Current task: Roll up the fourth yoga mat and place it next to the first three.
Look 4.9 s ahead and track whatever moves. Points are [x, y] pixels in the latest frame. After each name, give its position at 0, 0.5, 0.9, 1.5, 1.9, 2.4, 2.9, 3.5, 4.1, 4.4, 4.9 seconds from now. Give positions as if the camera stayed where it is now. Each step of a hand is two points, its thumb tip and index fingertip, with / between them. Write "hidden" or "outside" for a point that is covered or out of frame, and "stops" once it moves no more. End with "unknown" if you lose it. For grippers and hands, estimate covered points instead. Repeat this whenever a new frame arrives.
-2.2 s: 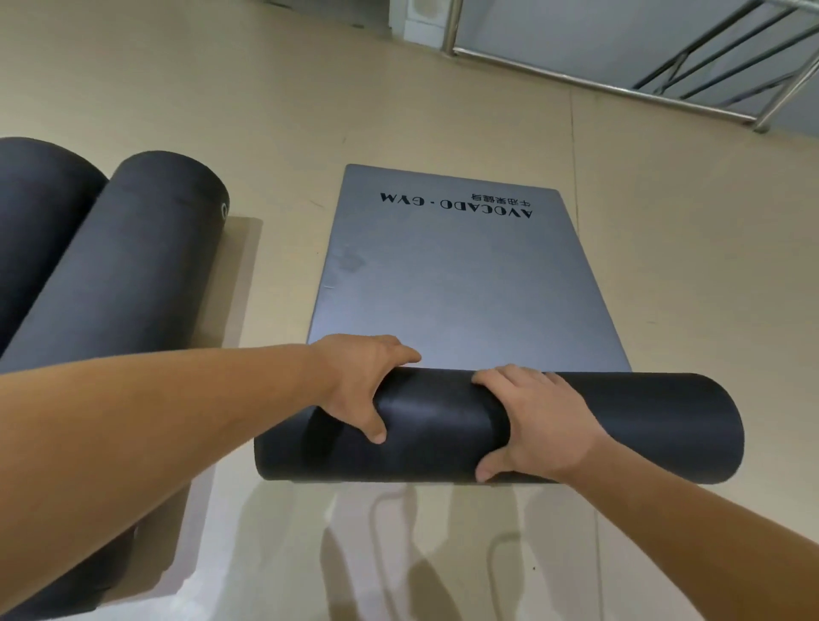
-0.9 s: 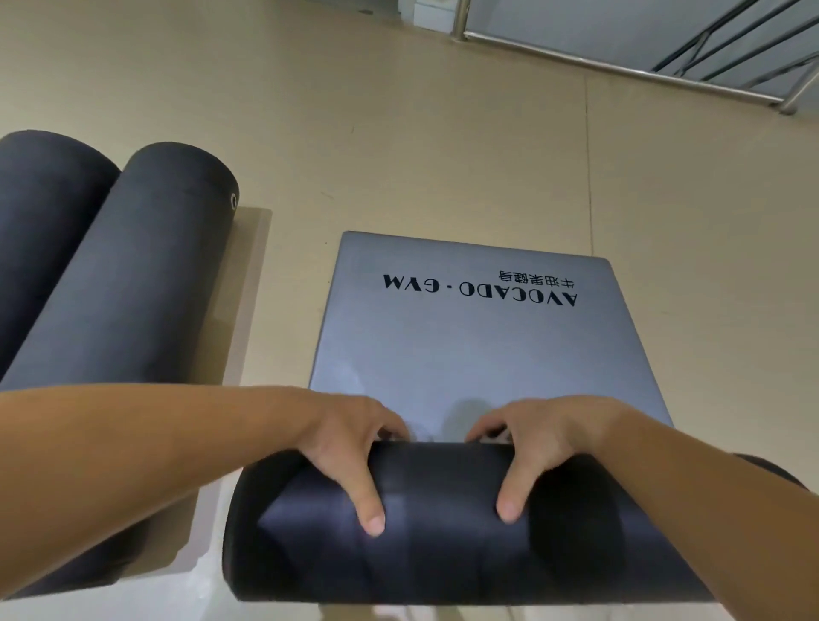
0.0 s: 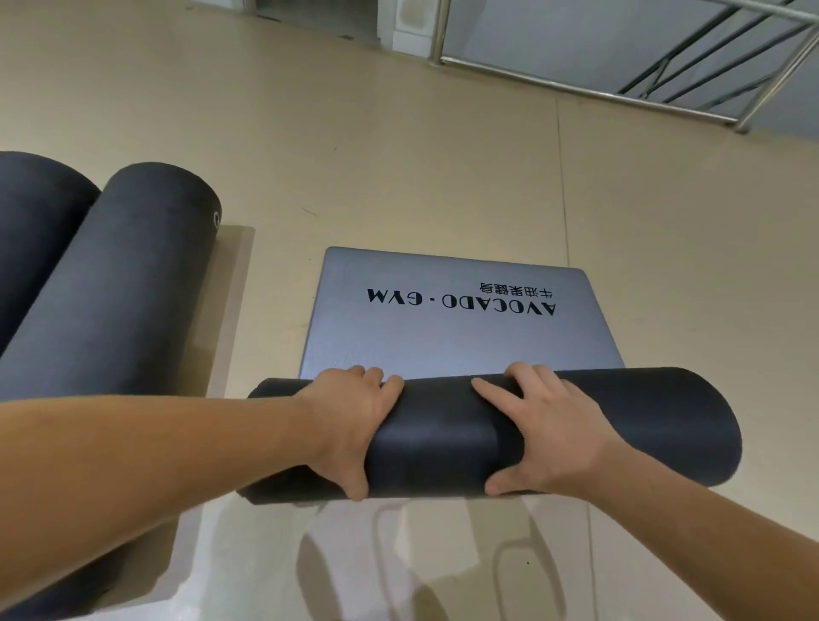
black and gray Avocado Gym yoga mat: [493, 429] [487, 448] [470, 410] [462, 385] [477, 415] [439, 393] [416, 386] [311, 377] [293, 374] [296, 371] [294, 379]
left hand: [365, 494]/[389, 398] [399, 490]/[404, 395] [383, 499]/[364, 398] [355, 452]/[352, 378] [435, 508]/[425, 470] [410, 461]/[376, 408] [355, 457]/[327, 390] [254, 434]/[210, 397] [218, 402]/[172, 379] [221, 374]/[185, 343] [259, 306]/[258, 280]
right hand: [480, 487]/[475, 377] [477, 473]/[454, 371] [433, 351]/[449, 347] [439, 418]/[460, 336] [505, 384]/[525, 347] [415, 341]/[419, 306] [407, 374]/[452, 355] [259, 363]/[309, 311] [218, 356]/[288, 307] [262, 337]/[309, 335] [337, 312]/[341, 330]

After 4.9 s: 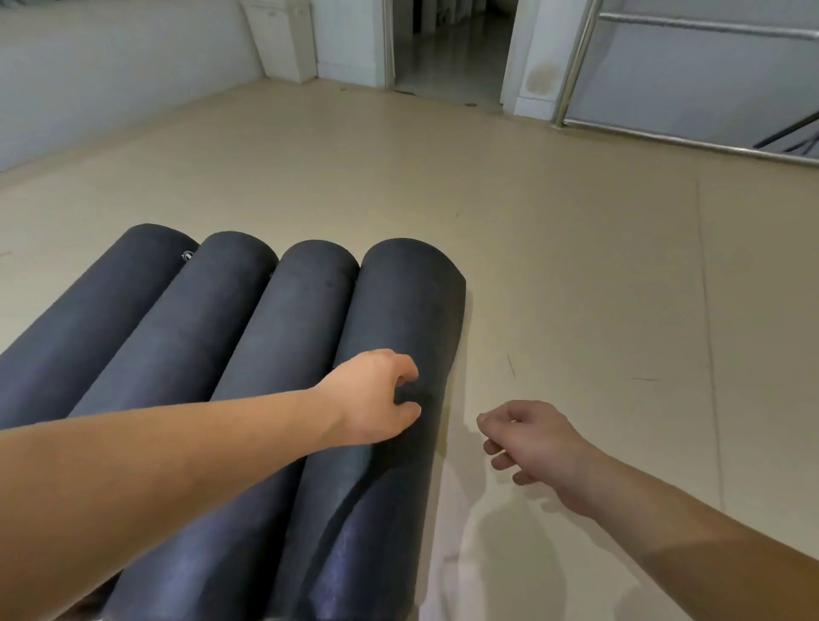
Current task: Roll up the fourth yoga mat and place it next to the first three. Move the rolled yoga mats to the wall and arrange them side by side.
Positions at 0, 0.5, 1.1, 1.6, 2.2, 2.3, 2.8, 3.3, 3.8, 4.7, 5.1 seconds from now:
rolled black yoga mat with eyelets: [83, 333] [83, 333] [83, 333] [83, 333] [83, 333] [83, 333] [83, 333] [83, 333] [80, 326] [76, 294] [81, 232]
left hand: [418, 401]/[413, 371] outside/[551, 59] unknown
right hand: [484, 415]/[484, 430] outside unknown

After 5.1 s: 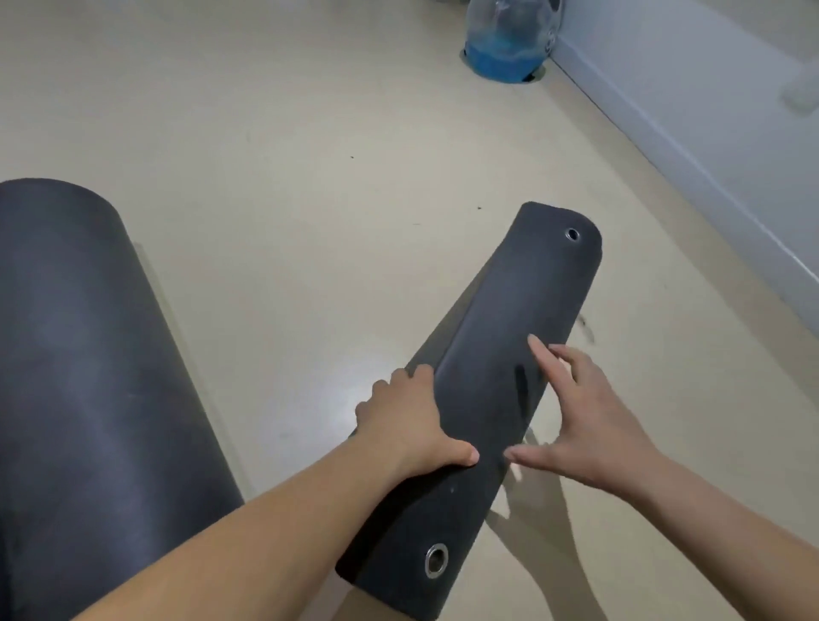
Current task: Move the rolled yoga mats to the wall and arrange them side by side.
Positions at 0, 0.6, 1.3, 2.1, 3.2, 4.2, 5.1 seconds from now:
rolled black yoga mat with eyelets: [480, 397] [618, 521] [622, 538] [548, 525] [586, 573] outside hidden
left hand: [481, 460]/[435, 391] [442, 545]/[386, 395] [623, 566]/[588, 456] outside [632, 586]/[613, 498] [718, 589]/[663, 468] outside
right hand: [498, 462]/[525, 337] outside/[534, 471] outside/[697, 553] outside outside/[680, 541] outside outside

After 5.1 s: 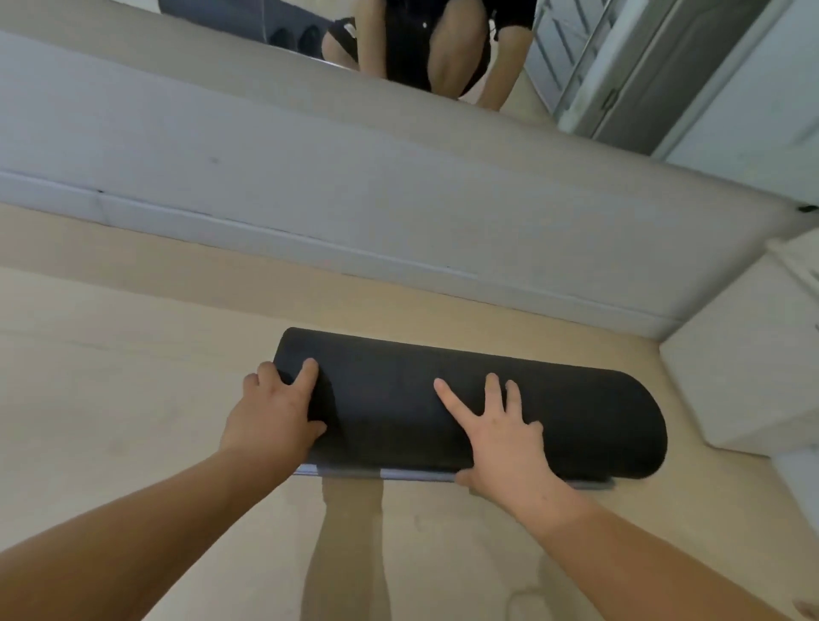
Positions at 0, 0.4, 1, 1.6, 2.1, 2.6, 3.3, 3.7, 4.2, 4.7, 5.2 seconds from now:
rolled black yoga mat with eyelets: [467, 407] [568, 360] [597, 308] [596, 312] [535, 320] hidden hidden hidden hidden hidden hidden
left hand: [328, 411]/[311, 350] [430, 371]/[432, 326] [475, 320]/[474, 284] [462, 344]/[460, 300] [340, 405]/[341, 350] outside unknown
right hand: [452, 464]/[443, 371] [543, 401]/[541, 331] [563, 348]/[562, 291] [527, 341]/[534, 287] [367, 355]/[366, 346] outside unknown

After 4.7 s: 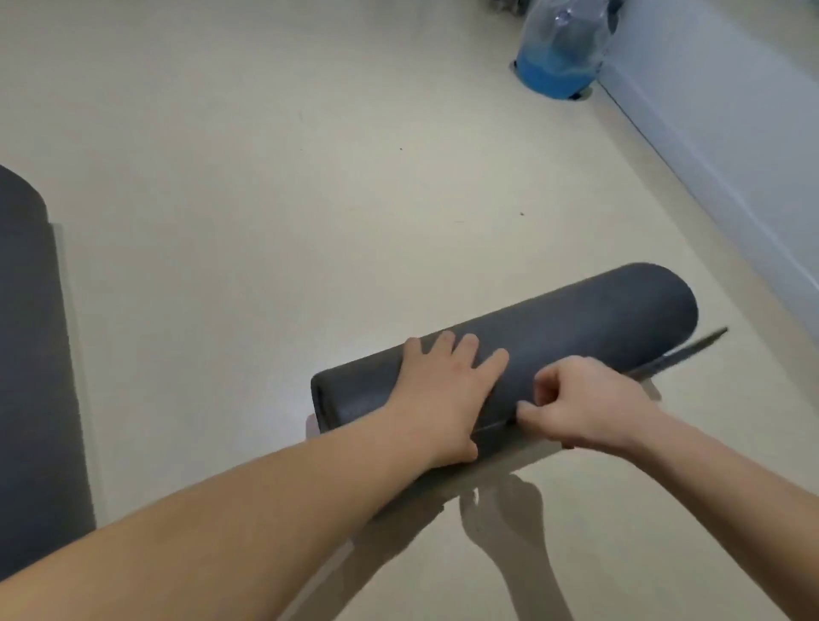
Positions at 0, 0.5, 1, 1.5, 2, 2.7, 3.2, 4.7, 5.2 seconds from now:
rolled black yoga mat with eyelets: [505, 365] [548, 464] [519, 470] [510, 475] [497, 463] [547, 504] [553, 495] outside outside
left hand: [475, 440]/[501, 346] [446, 485]/[470, 419] [479, 514]/[496, 431] outside/[605, 612] outside [481, 426]/[473, 365] [362, 422]/[315, 342] outside outside
right hand: [507, 404]/[540, 414] [467, 474]/[488, 362] [735, 558]/[765, 507] [745, 581]/[808, 546] [717, 594]/[791, 570] [545, 528]/[555, 388] [543, 558]/[505, 403] outside outside

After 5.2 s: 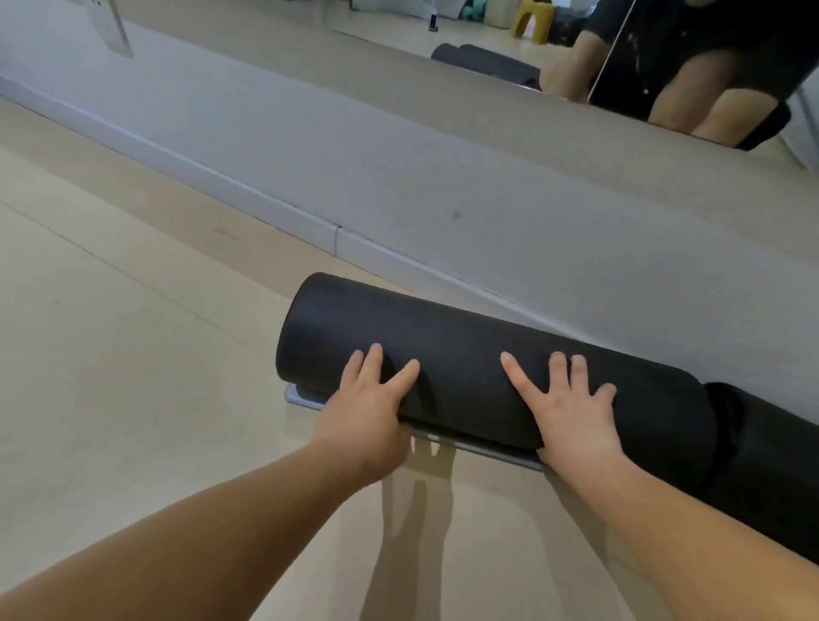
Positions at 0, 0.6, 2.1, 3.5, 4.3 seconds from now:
rolled black yoga mat with eyelets: [493, 382] [510, 346] hidden hidden hidden
left hand: [405, 416]/[417, 349] [478, 401]/[500, 334] unknown
right hand: [541, 440]/[515, 340] [587, 414]/[559, 323] unknown

